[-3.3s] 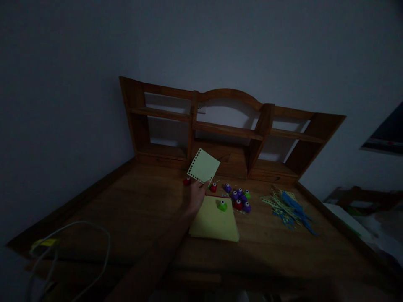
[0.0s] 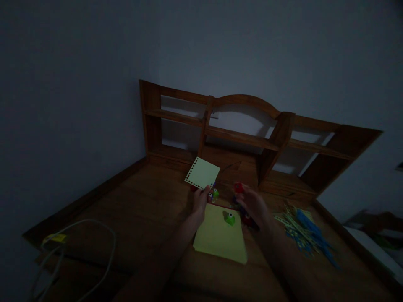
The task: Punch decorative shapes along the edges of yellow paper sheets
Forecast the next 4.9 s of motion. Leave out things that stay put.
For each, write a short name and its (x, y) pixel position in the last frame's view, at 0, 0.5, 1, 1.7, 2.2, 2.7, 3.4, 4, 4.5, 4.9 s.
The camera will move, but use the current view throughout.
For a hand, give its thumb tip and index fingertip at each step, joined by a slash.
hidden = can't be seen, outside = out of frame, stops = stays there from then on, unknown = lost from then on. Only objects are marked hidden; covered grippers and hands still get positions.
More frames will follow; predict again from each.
small yellow paper sheet with punched edges: hidden (218, 178) (219, 178) (222, 177) (224, 178) (226, 179) stops
red craft punch: (239, 188) (243, 195) (241, 197) (236, 200) stops
right hand: (243, 191)/(239, 187) (247, 198)/(246, 194) (245, 199)/(244, 198) (235, 206)/(238, 198) stops

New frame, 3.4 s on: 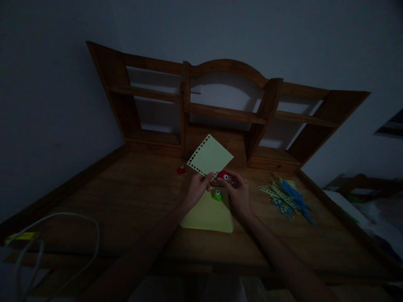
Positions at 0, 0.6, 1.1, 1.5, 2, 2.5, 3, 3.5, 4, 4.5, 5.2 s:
small yellow paper sheet with punched edges: (210, 157) (209, 155) (211, 155) (212, 156) (213, 156) (215, 159) (217, 162) (220, 164) (219, 163) (219, 164) (219, 167)
left hand: (214, 174)/(212, 182) (214, 173)/(212, 179) (215, 173)/(213, 181) (215, 174)/(213, 181) (216, 174)/(213, 181) (216, 176)/(214, 182) (215, 178)/(214, 184) (217, 180)/(216, 182) (217, 180)/(217, 183) (218, 181)/(217, 182) (220, 183)/(221, 187)

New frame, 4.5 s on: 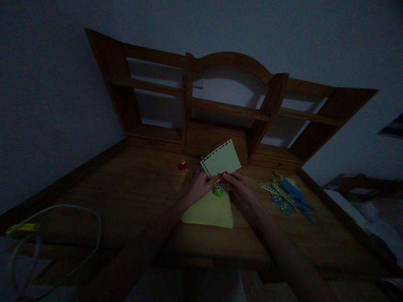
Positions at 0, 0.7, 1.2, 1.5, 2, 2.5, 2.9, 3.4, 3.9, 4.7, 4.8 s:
small yellow paper sheet with punched edges: (221, 160) (221, 163) (213, 154) (211, 153) (210, 150) (209, 151) (210, 152) (209, 151) (210, 153) (218, 152) (218, 152)
red craft punch: (224, 175) (225, 177) (222, 176) (225, 174) (227, 173) (229, 174) (229, 182) (232, 178) (234, 177) (225, 174) (225, 174)
left hand: (219, 177)/(218, 178) (222, 179)/(222, 184) (215, 170)/(212, 182) (212, 168)/(212, 175) (210, 166)/(209, 172) (209, 166)/(208, 173) (210, 166)/(208, 173) (209, 166)/(208, 173) (210, 167)/(208, 173) (215, 170)/(214, 175) (216, 170)/(214, 175)
right hand: (225, 176)/(223, 175) (226, 176)/(226, 180) (222, 179)/(221, 174) (225, 176)/(222, 173) (233, 168)/(227, 171) (233, 168)/(226, 170) (225, 175)/(228, 185) (233, 169)/(229, 182) (235, 168)/(229, 175) (224, 179)/(225, 172) (224, 179)/(225, 173)

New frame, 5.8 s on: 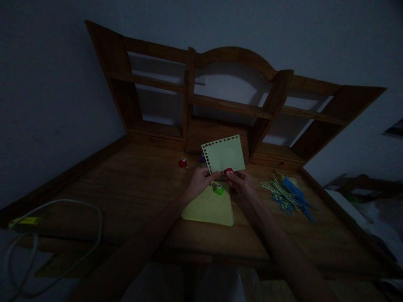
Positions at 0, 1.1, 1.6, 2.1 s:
small yellow paper sheet with punched edges: (224, 155) (203, 150) (201, 152) (201, 153)
left hand: (221, 173)/(220, 176) (208, 161)/(207, 169) stops

